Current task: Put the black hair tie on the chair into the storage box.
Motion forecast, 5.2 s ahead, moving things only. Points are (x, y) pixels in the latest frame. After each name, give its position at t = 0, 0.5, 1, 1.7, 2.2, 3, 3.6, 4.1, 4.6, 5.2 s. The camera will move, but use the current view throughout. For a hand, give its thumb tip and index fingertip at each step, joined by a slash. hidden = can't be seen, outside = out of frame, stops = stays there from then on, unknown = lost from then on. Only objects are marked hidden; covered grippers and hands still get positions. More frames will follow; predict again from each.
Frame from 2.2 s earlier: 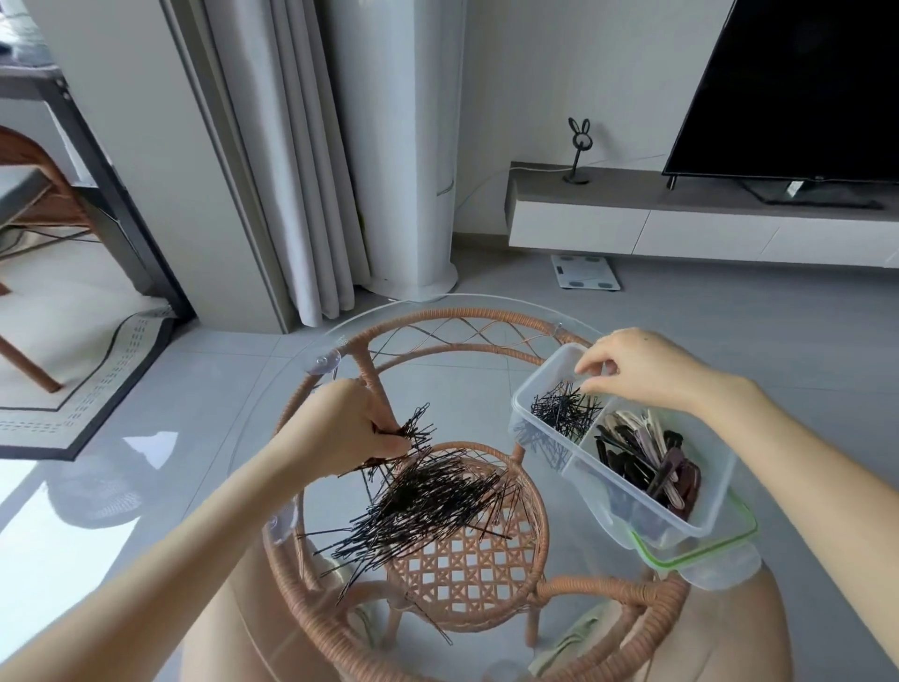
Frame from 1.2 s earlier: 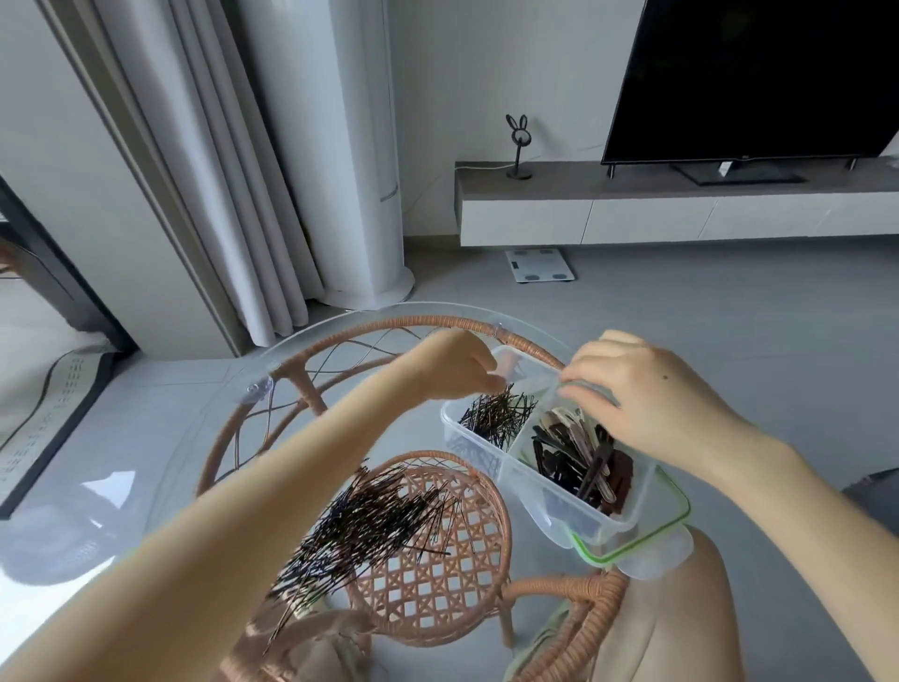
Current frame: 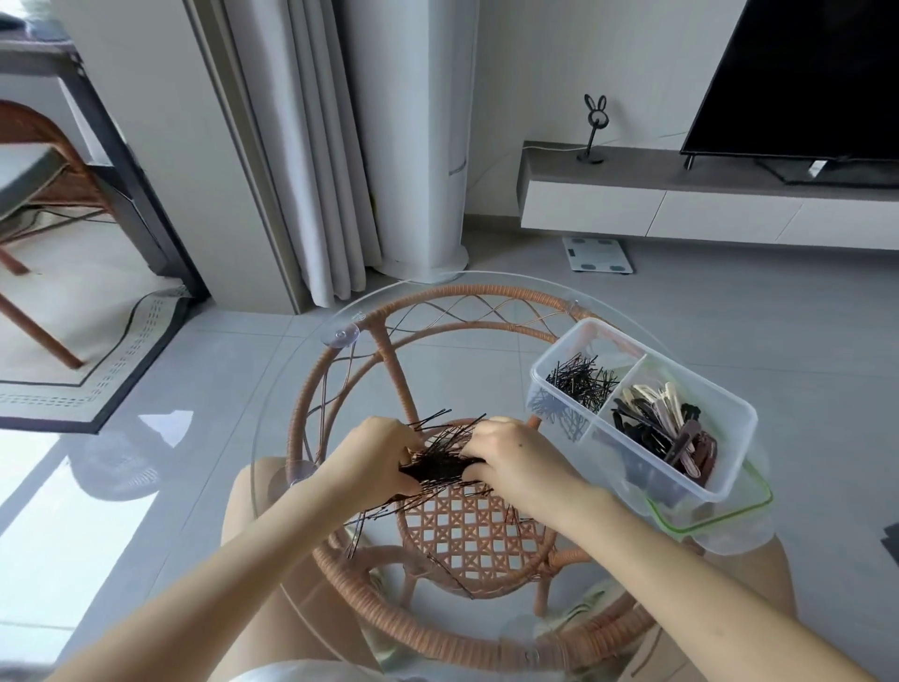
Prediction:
bunch of black hairpins: (438, 464) (445, 468) (433, 470) (445, 470) (445, 470) (445, 470) (464, 468) (448, 485) (448, 471) (440, 471)
left hand: (422, 478)/(425, 441) (420, 463)/(399, 464) (424, 433)/(407, 436) (502, 346)/(487, 352) (573, 365)/(582, 373) (428, 438)/(417, 413) (452, 415)/(447, 392) (459, 433)/(477, 432) (457, 515)/(422, 429) (421, 487)/(409, 475)
right hand: (462, 464)/(464, 463) (490, 393)/(491, 391) (569, 367)/(567, 368) (598, 349)/(590, 344) (650, 359)/(642, 356) (536, 537)/(551, 439) (451, 488)/(475, 449) (440, 526)/(469, 511) (469, 503)/(465, 411) (468, 456)/(485, 458)

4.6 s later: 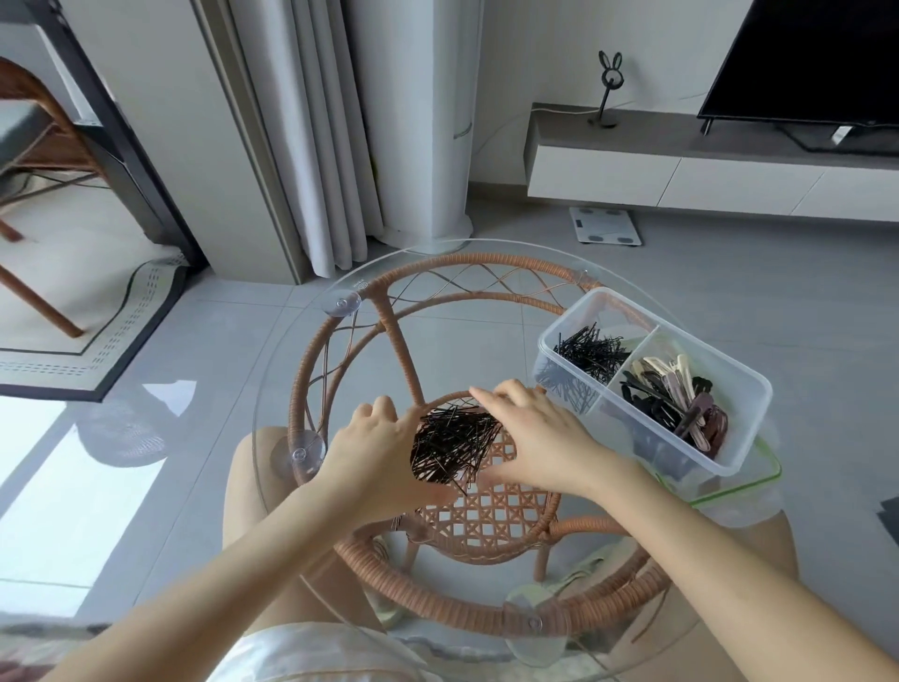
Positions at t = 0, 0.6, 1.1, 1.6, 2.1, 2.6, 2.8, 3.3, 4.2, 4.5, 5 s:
bunch of black hairpins: (452, 442) (444, 442) (454, 439) (455, 448) (455, 448) (455, 448) (455, 448) (455, 448) (455, 448) (454, 466) (463, 467)
left hand: (461, 486)/(426, 400) (425, 457)/(412, 446) (418, 441)/(400, 454) (425, 397)/(414, 406) (497, 327)/(487, 340) (593, 337)/(582, 323) (620, 325)/(594, 308) (428, 386)/(428, 374) (434, 487)/(379, 497) (454, 499)/(412, 526) (453, 522)/(454, 409)
right hand: (473, 474)/(470, 382) (472, 427)/(489, 429) (525, 352)/(522, 357) (599, 345)/(596, 346) (633, 314)/(609, 316) (669, 319)/(642, 322) (658, 319)/(643, 328) (515, 428)/(501, 385) (498, 542)/(528, 502) (444, 536)/(491, 509) (488, 499)/(489, 408)

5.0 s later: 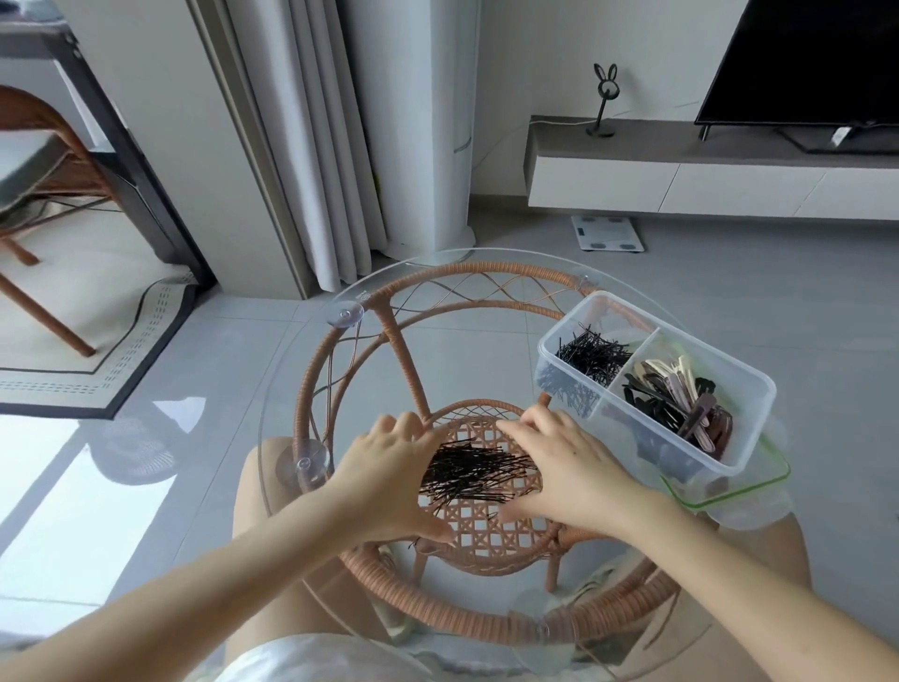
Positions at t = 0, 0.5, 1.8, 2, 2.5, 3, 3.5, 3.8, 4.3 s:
bunch of black hairpins: (468, 472) (457, 459) (455, 462) (455, 462) (455, 462) (455, 462) (451, 459) (452, 448) (445, 456)
left hand: (458, 527)/(456, 414) (440, 464)/(441, 442) (482, 367)/(474, 369) (541, 322)/(530, 328) (609, 333)/(606, 314) (462, 366)/(466, 368) (454, 496)/(448, 410) (451, 473)/(449, 405) (439, 466)/(436, 425)
right hand: (492, 502)/(491, 412) (482, 461)/(484, 450) (593, 327)/(581, 318) (625, 324)/(619, 323) (663, 348)/(659, 359) (528, 424)/(525, 409) (466, 477)/(480, 445) (458, 486)/(456, 384) (464, 454)/(467, 452)

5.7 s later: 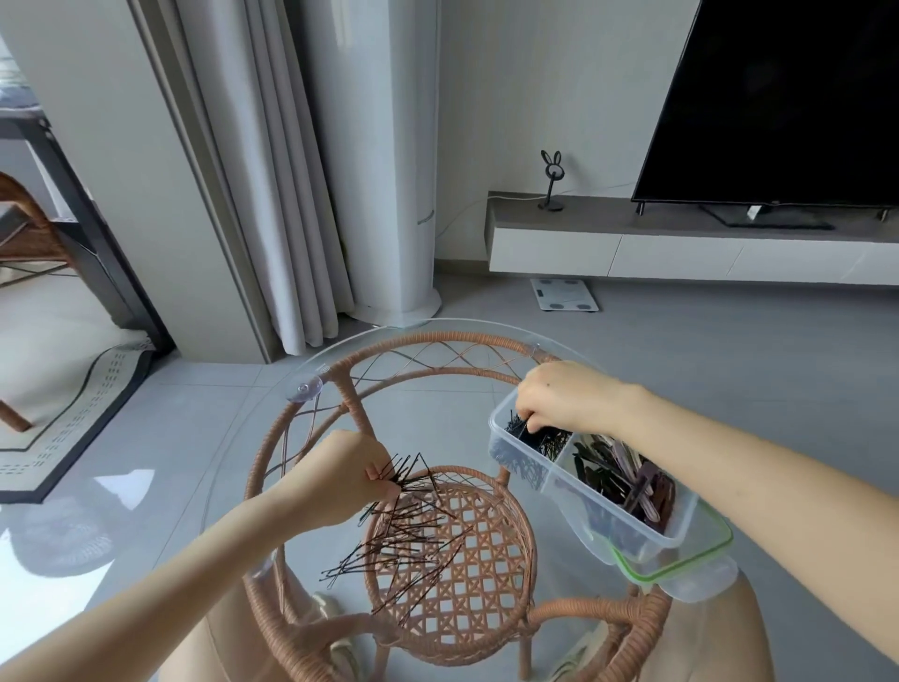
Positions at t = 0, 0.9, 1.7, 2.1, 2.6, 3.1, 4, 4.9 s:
bunch of black hairpins: (405, 520) (405, 539) (405, 539) (405, 539) (398, 538) (385, 539) (418, 535) (406, 531)
left hand: (402, 478)/(394, 474) (535, 390)/(523, 394) (446, 450)/(431, 448) (364, 509)/(351, 505) (373, 514)/(380, 515) (373, 563)/(367, 511) (382, 526)/(399, 508) (501, 386)/(500, 396)
right hand: (527, 425)/(539, 426) (581, 369)/(566, 365) (538, 546)/(515, 525) (476, 580)/(478, 581) (404, 552)/(395, 501) (411, 533)/(410, 527) (569, 396)/(575, 399) (596, 387)/(591, 393)

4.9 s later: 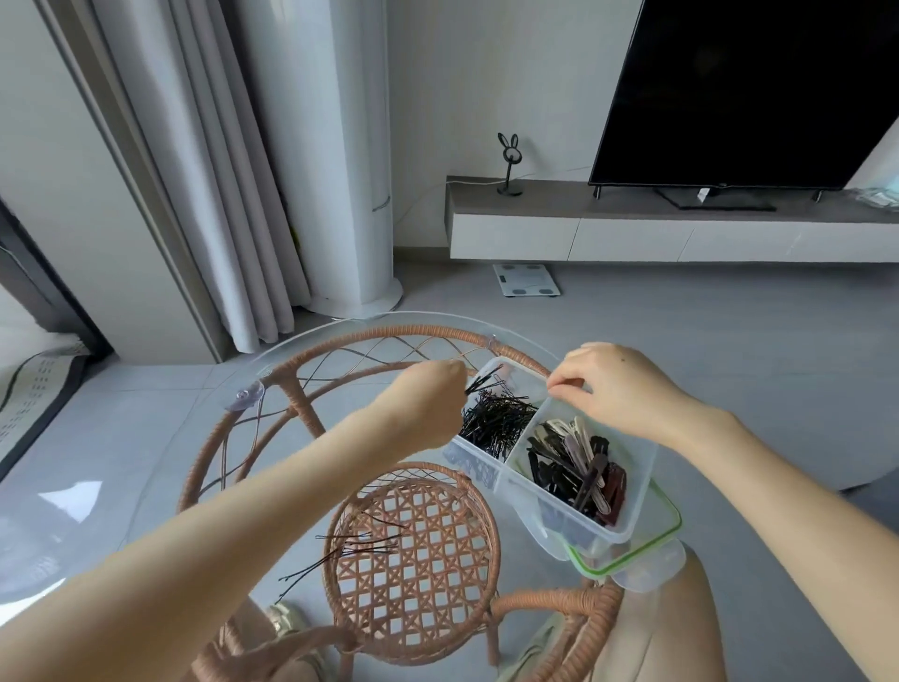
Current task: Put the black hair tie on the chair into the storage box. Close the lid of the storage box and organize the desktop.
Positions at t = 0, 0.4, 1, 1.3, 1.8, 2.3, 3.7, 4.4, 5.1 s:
clear plastic storage box: (549, 453) (549, 453) (549, 453) (549, 453) (549, 453) (549, 453) (373, 487) (392, 494) (392, 494)
green-rimmed lid with flower print: (615, 526) (615, 526) (615, 526) (615, 526) (615, 526) (615, 526) (588, 476) (490, 342) (391, 467)
bunch of black hairpins: (351, 548) (351, 548) (354, 535) (346, 550) (446, 467) (310, 509) (310, 509) (310, 509) hidden
left hand: (449, 387)/(448, 398) (488, 373)/(463, 386) (341, 558)/(353, 502) (325, 534)/(337, 518) (321, 516)/(335, 516) (469, 374)/(471, 396) (271, 434)/(266, 465) (302, 332)/(327, 346) (305, 464)/(281, 500)
right hand: (547, 383)/(542, 389) (547, 394)/(542, 403) (356, 540)/(370, 503) (399, 520)/(379, 513) (484, 451)/(494, 467) (502, 387)/(489, 394) (518, 524)/(562, 484) (582, 272)/(551, 295) (429, 379)/(460, 386)

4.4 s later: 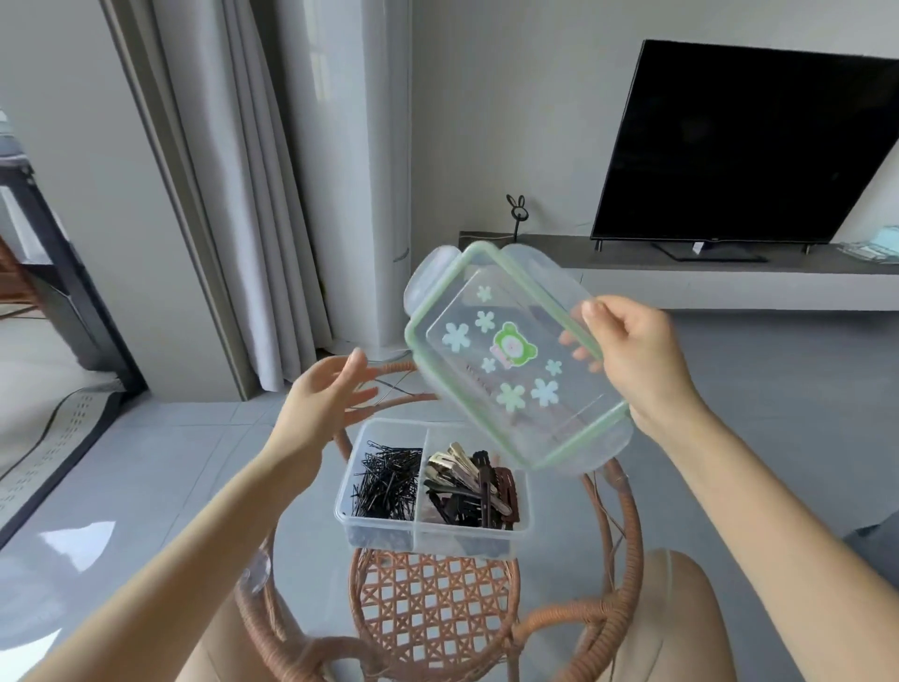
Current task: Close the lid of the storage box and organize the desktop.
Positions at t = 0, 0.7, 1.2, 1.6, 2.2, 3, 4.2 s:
clear plastic storage box: (434, 488) (434, 488) (434, 488) (434, 488) (429, 490) (434, 491) (409, 487)
green-rimmed lid with flower print: (517, 356) (430, 464) (428, 466) (430, 467) (430, 467) (433, 468) (407, 470)
left hand: (364, 350)/(380, 364) (355, 467)/(337, 495) (354, 477)/(329, 519) (348, 451)/(334, 478) (362, 448)/(344, 460) (340, 444)/(337, 438) (377, 467)/(337, 525)
right hand: (586, 302)/(563, 320) (457, 399)/(485, 404) (455, 401)/(480, 404) (481, 392)/(485, 392) (510, 446)/(525, 426) (507, 447)/(544, 495) (449, 461)/(489, 493)

